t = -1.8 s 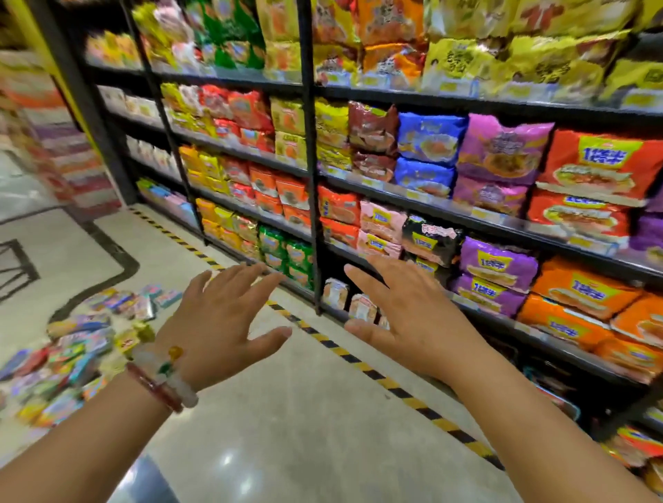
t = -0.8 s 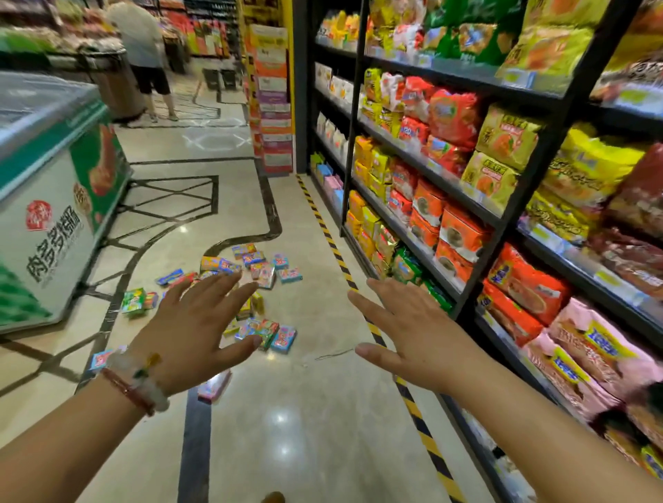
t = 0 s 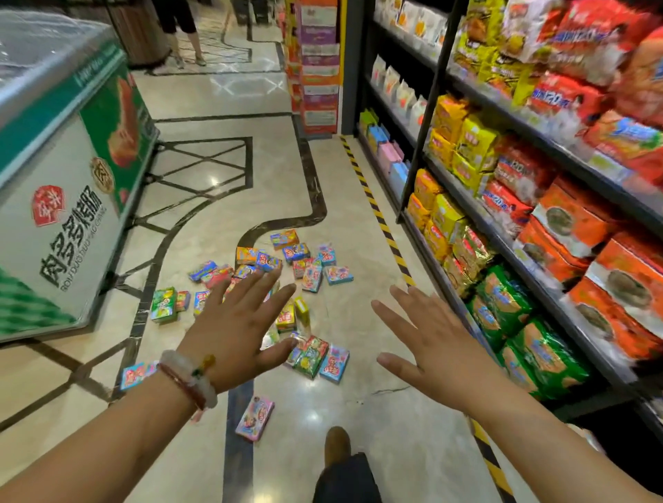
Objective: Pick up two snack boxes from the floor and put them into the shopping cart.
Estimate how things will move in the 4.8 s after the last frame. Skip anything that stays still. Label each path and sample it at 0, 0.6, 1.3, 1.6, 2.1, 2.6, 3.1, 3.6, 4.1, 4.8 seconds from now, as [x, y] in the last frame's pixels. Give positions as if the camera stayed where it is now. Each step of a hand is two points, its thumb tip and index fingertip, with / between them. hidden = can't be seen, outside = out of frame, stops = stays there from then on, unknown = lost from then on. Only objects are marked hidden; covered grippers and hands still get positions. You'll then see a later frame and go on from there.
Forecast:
red and green SpongeBob snack box: [311, 356] [311, 356] [315, 353] [317, 354] [312, 349] [297, 290] [279, 223] [272, 216] [370, 426] hidden
light blue snack box: [335, 363] [335, 363] [332, 359] [334, 357] [335, 358] [331, 298] [340, 229] [370, 262] outside hidden
left hand: [292, 332]/[285, 285] [292, 320]/[290, 303] [317, 356]/[306, 339] [317, 352]/[309, 342] [317, 345]/[310, 336] [298, 282]/[289, 281] [278, 213]/[280, 212] [274, 207]/[292, 206] [382, 442]/[413, 403] unknown
right hand: [375, 339]/[373, 299] [324, 322]/[329, 311] [326, 360]/[337, 364] [326, 359]/[333, 359] [335, 362]/[336, 359] [335, 299]/[340, 297] [347, 232]/[350, 228] [375, 275]/[382, 272] outside unknown

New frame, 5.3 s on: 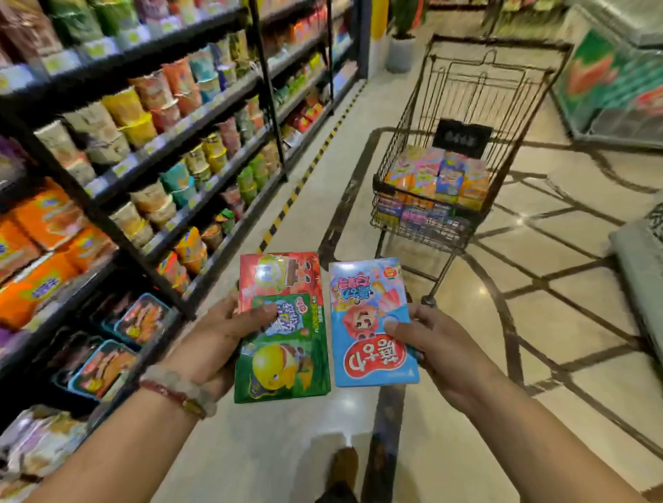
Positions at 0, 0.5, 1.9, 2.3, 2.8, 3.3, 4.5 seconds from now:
red and green SpongeBob snack box: [282, 327] [387, 191] [419, 111] [428, 126] [420, 139] [414, 138] [428, 80]
light blue snack box: [372, 322] [457, 205] [451, 122] [448, 140] [437, 153] [434, 145] [438, 90]
left hand: [289, 315]/[285, 296] [395, 176]/[394, 178] [420, 99]/[420, 108] [426, 118]/[426, 118] [420, 139]/[415, 139] [424, 139]/[423, 135] [426, 77]/[423, 75]
right hand: [382, 320]/[384, 312] [468, 201]/[466, 201] [456, 116]/[454, 123] [451, 137]/[452, 139] [441, 150]/[448, 152] [429, 144]/[430, 149] [435, 85]/[440, 91]

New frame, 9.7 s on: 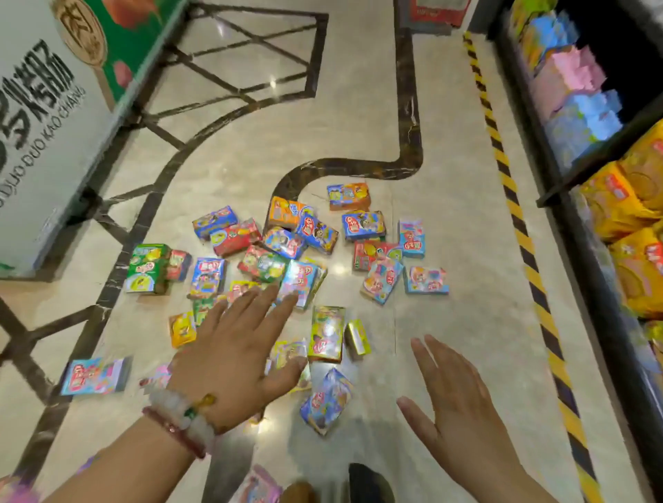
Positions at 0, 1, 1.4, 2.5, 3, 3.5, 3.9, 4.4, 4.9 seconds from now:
yellow-green snack box: [327, 332] [323, 334] [311, 313] hidden hidden hidden hidden hidden hidden
yellow snack box with blue ring: [357, 338] [375, 328] [398, 297] hidden hidden hidden hidden hidden hidden
left hand: [303, 354]/[292, 301] [322, 338]/[309, 326] [318, 316]/[296, 308] unknown
right hand: [400, 383]/[409, 337] [377, 333]/[380, 331] [413, 294]/[413, 284] unknown

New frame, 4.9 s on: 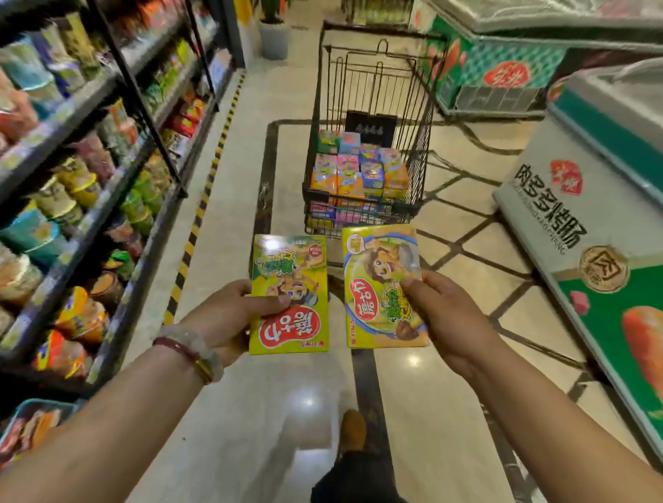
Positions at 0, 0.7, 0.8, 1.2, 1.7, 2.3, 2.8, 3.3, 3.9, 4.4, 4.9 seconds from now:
yellow-green snack box: [289, 294] [315, 163] [314, 149] [322, 131] [333, 151] [328, 169] [322, 162] [328, 165] [328, 165] [328, 165] hidden
yellow snack box with blue ring: [385, 286] [381, 161] [374, 149] [367, 135] [366, 153] [350, 170] [345, 166] [347, 168] [347, 168] [347, 168] hidden
left hand: [293, 298]/[291, 288] [324, 143]/[315, 153] [323, 129]/[313, 141] [325, 111]/[318, 123] [333, 135]/[332, 137] [327, 156]/[322, 151] [329, 153]/[327, 144] [335, 113]/[333, 109] outside outside [178, 69]/[34, 63]
right hand: [402, 274]/[388, 277] [390, 143]/[382, 145] [382, 133]/[375, 133] [373, 118]/[368, 121] [370, 127]/[371, 143] [356, 157]/[360, 155] [343, 156]/[343, 155] [343, 140]/[343, 128] outside [265, 15]/outside [156, 80]/[66, 25]

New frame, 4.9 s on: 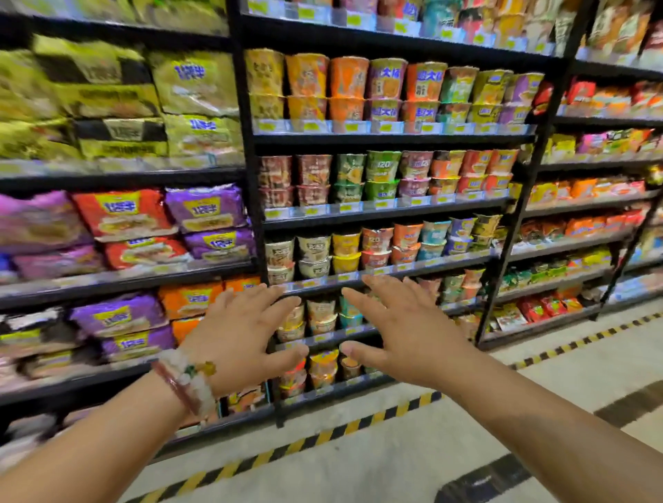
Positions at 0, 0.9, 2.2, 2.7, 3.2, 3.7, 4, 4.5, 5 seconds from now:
left hand: [300, 361]/[299, 288] outside unknown
right hand: [330, 340]/[331, 279] outside unknown

